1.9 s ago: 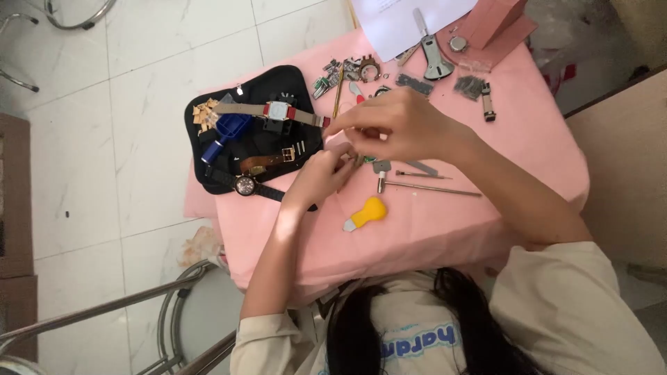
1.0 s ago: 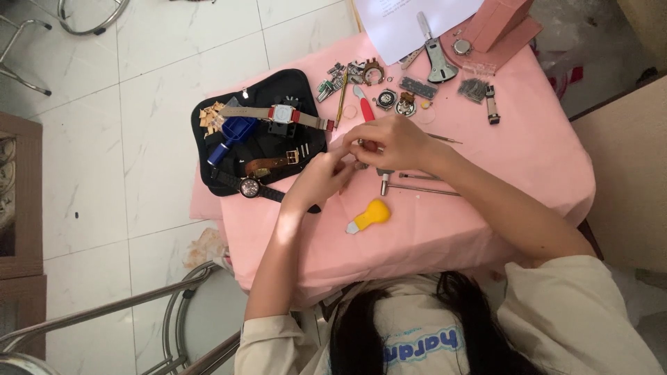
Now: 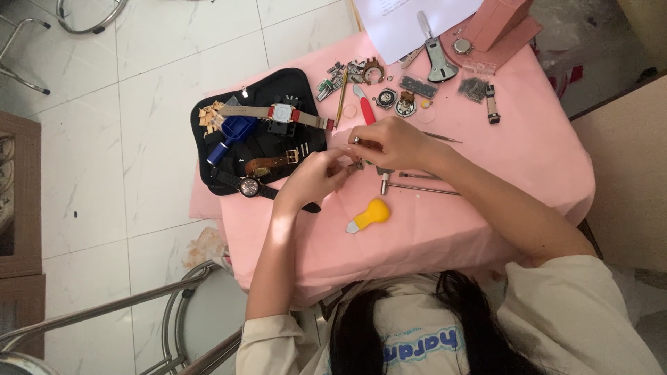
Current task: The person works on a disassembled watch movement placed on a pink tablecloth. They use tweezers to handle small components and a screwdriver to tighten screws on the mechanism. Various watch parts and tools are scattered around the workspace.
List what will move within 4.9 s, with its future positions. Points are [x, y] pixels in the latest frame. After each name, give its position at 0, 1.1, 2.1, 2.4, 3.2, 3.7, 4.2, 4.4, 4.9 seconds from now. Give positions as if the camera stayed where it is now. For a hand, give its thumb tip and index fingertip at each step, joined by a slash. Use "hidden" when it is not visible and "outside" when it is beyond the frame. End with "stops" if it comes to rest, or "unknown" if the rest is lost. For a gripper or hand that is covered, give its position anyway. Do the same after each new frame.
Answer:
small silver precision screwdriver: [356, 144] [353, 151] [351, 160] [351, 159] [350, 157] stops
small metal watch movement: [356, 165] [352, 167] [340, 168] [340, 168] [340, 168] [351, 169] hidden hidden hidden
left hand: [344, 176]/[353, 163] [350, 178]/[352, 166] [349, 177]/[350, 167] [349, 176]/[352, 165] [350, 178]/[350, 169] [355, 178]/[347, 185] [348, 175]/[352, 163] [348, 177]/[354, 152] [347, 172]/[352, 164]
right hand: [353, 148]/[355, 145] [350, 157]/[356, 153] [348, 166]/[349, 159] [350, 164]/[350, 157] [349, 164]/[356, 158] stops

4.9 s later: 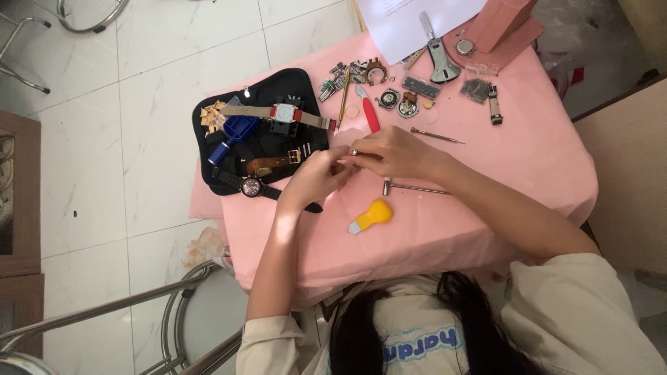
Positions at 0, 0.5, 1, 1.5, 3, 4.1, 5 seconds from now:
small silver precision screwdriver: [353, 153] [355, 152] [355, 162] [359, 151] [356, 151] [361, 141] [354, 140]

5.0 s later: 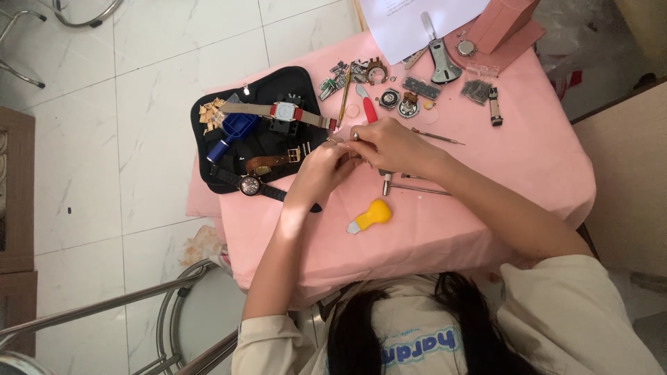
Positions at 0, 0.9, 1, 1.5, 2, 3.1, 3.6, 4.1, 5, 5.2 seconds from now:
small metal watch movement: hidden hidden hidden [336, 149] [348, 153] stops
left hand: [357, 166]/[351, 161] [356, 140]/[364, 124] [355, 140]/[364, 124] [333, 155]/[349, 136] [358, 169]/[352, 148] [353, 167]/[353, 143] [350, 165]/[355, 152] [352, 166]/[352, 157] [352, 165]/[353, 152] [352, 165]/[354, 152]
right hand: [352, 146]/[361, 149] [355, 154]/[360, 151] [357, 151]/[363, 150] [351, 156]/[362, 156] [358, 143]/[364, 144] [357, 133]/[356, 129] [358, 138]/[359, 137] [355, 142]/[357, 139] stops

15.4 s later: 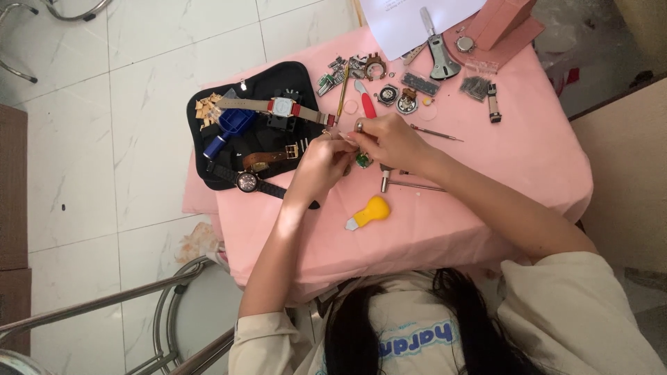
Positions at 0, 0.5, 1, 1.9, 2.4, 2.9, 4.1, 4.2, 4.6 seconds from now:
small silver precision screwdriver: [359, 128] [357, 134] [355, 134] [351, 137] [349, 141] stops
left hand: [353, 160]/[358, 156] [351, 159]/[356, 154] [340, 159]/[349, 135] [345, 157]/[355, 129] [352, 157]/[356, 141] [354, 155]/[349, 151] stops
right hand: [354, 135]/[361, 138] [353, 140]/[360, 141] [351, 141]/[359, 140] [348, 145]/[358, 142] [346, 147]/[353, 143] [348, 147]/[354, 143] [344, 151]/[348, 144] stops

